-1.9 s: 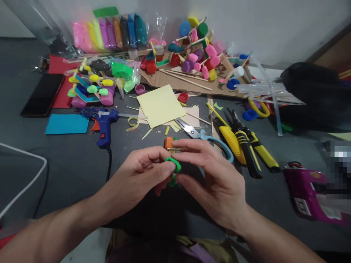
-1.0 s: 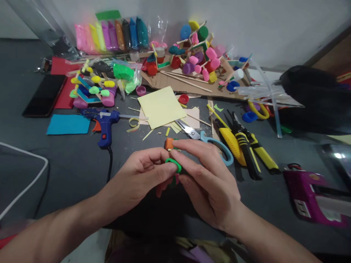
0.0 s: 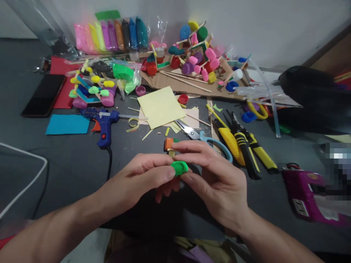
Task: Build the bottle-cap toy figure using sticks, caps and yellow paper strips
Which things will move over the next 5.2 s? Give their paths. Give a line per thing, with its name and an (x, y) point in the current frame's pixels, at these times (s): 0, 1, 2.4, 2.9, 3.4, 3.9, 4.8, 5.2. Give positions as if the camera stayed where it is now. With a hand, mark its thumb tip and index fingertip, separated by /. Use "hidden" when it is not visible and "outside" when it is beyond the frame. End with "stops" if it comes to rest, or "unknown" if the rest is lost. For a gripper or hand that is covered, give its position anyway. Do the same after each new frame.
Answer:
green clay piece: (179, 168) (175, 171) (173, 169) (171, 165) (173, 171) (177, 167) (174, 164) (171, 162)
left hand: (180, 167)/(179, 186) (179, 170)/(177, 174) (180, 164)/(173, 173) (177, 162)/(171, 167) (178, 170)/(174, 173) (178, 165)/(174, 173) (178, 160)/(178, 170) (176, 157)/(173, 168)
right hand: (178, 172)/(172, 160) (173, 177)/(164, 162) (176, 175)/(167, 155) (170, 179)/(165, 149) (171, 174)/(165, 158) (173, 171)/(169, 158) (171, 177)/(168, 148) (166, 172)/(165, 146)

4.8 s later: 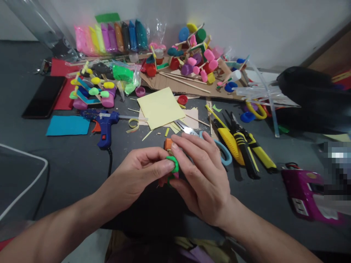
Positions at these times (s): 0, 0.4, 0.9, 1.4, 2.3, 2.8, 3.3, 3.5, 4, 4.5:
left hand: (178, 160)/(178, 170) (176, 157)/(173, 168) (176, 158)/(172, 170) (175, 159)/(175, 172) (175, 161)/(174, 173) (175, 160)/(178, 172) (179, 164)/(173, 176) (179, 167)/(177, 174) (178, 166)/(172, 176) (179, 165)/(173, 176)
right hand: (171, 177)/(168, 148) (166, 172)/(165, 146) (165, 172)/(166, 146) (172, 170)/(166, 148) (170, 173)/(166, 149) (170, 173)/(169, 151) (175, 171)/(167, 156) (175, 174)/(164, 155) (177, 177)/(166, 151) (180, 180)/(166, 153)

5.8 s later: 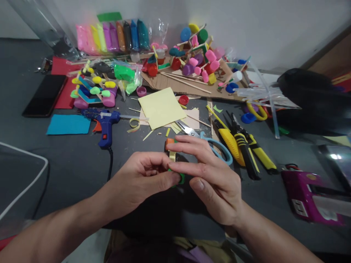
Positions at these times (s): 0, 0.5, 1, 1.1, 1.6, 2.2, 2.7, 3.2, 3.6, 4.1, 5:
green clay piece: (180, 176) (179, 170) (179, 170) (178, 171) (178, 168) (177, 168) (177, 169) (174, 163) (173, 162) (175, 168) (185, 169)
left hand: (183, 172)/(178, 182) (182, 167)/(178, 177) (181, 166)/(176, 176) (182, 167)/(175, 177) (181, 164)/(173, 179) (181, 164)/(178, 173) (180, 164)/(178, 171) (179, 159)/(175, 165) (179, 156)/(175, 163) (177, 163)/(179, 166) (182, 166)/(183, 179)
right hand: (191, 181)/(167, 167) (175, 176)/(169, 159) (174, 180)/(167, 155) (173, 181)/(168, 155) (173, 182)/(167, 152) (175, 191)/(169, 149) (173, 188)/(167, 150) (160, 192)/(169, 143) (157, 188)/(169, 140) (171, 172)/(169, 154) (177, 178)/(175, 155)

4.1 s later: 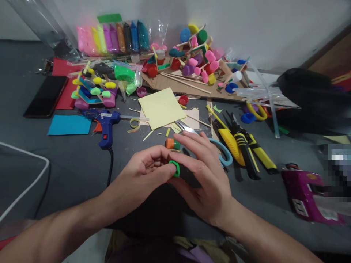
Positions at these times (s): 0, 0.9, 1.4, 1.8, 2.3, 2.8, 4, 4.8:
green clay piece: (175, 168) (185, 168) (173, 167) (174, 172) (174, 173) (174, 167) (170, 166) (168, 164)
left hand: (177, 163)/(179, 166) (182, 166)/(182, 178) (178, 172)/(175, 172) (174, 174)/(174, 173) (173, 173)/(172, 172) (179, 165)/(174, 164) (175, 165)/(170, 166) (175, 163)/(171, 164)
right hand: (171, 172)/(169, 154) (176, 178)/(175, 154) (180, 182)/(174, 157) (179, 174)/(175, 170) (180, 176)/(175, 172) (180, 174)/(174, 163) (181, 173)/(170, 165) (182, 186)/(166, 163)

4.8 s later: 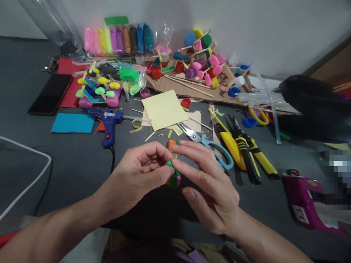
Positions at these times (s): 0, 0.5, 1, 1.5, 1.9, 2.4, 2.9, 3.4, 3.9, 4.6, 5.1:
green clay piece: (171, 165) (175, 168) (175, 166) (181, 165) (182, 167) (181, 170) (183, 169) (183, 170) (185, 173) stops
left hand: (177, 165)/(173, 165) (178, 168)/(176, 165) (177, 167)/(174, 166) (181, 163)/(186, 159) (184, 172)/(187, 167) (180, 173)/(186, 170) (180, 172)/(187, 168) (179, 173)/(187, 166) (185, 173)/(188, 172) (186, 171)/(185, 174) (180, 178)/(185, 173)
right hand: (184, 188)/(169, 164) (177, 179)/(170, 162) (177, 172)/(176, 166) (183, 166)/(183, 166) (186, 163)/(187, 166) (188, 164)/(189, 170) (195, 163)/(193, 166) (192, 164)/(190, 169) (189, 164)/(192, 174) (192, 173)/(188, 170) (188, 168)/(186, 170)

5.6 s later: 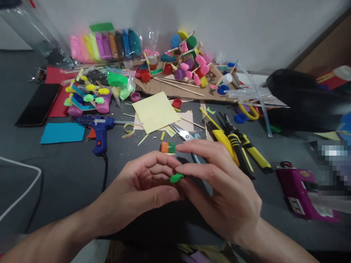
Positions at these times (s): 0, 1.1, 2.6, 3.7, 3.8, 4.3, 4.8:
green clay piece: (176, 178) (165, 167) (163, 164) (171, 173) (172, 173) (170, 171) (166, 168)
left hand: (183, 184)/(182, 169) (169, 163)/(168, 168) (168, 159)/(170, 169) (172, 176)/(175, 174) (172, 176)/(175, 173) (171, 173)/(173, 173) (170, 163)/(168, 169)
right hand: (183, 175)/(175, 176) (168, 192)/(164, 157) (162, 196)/(161, 157) (179, 172)/(172, 172) (179, 173)/(173, 169) (177, 174)/(172, 170) (178, 176)/(165, 163)

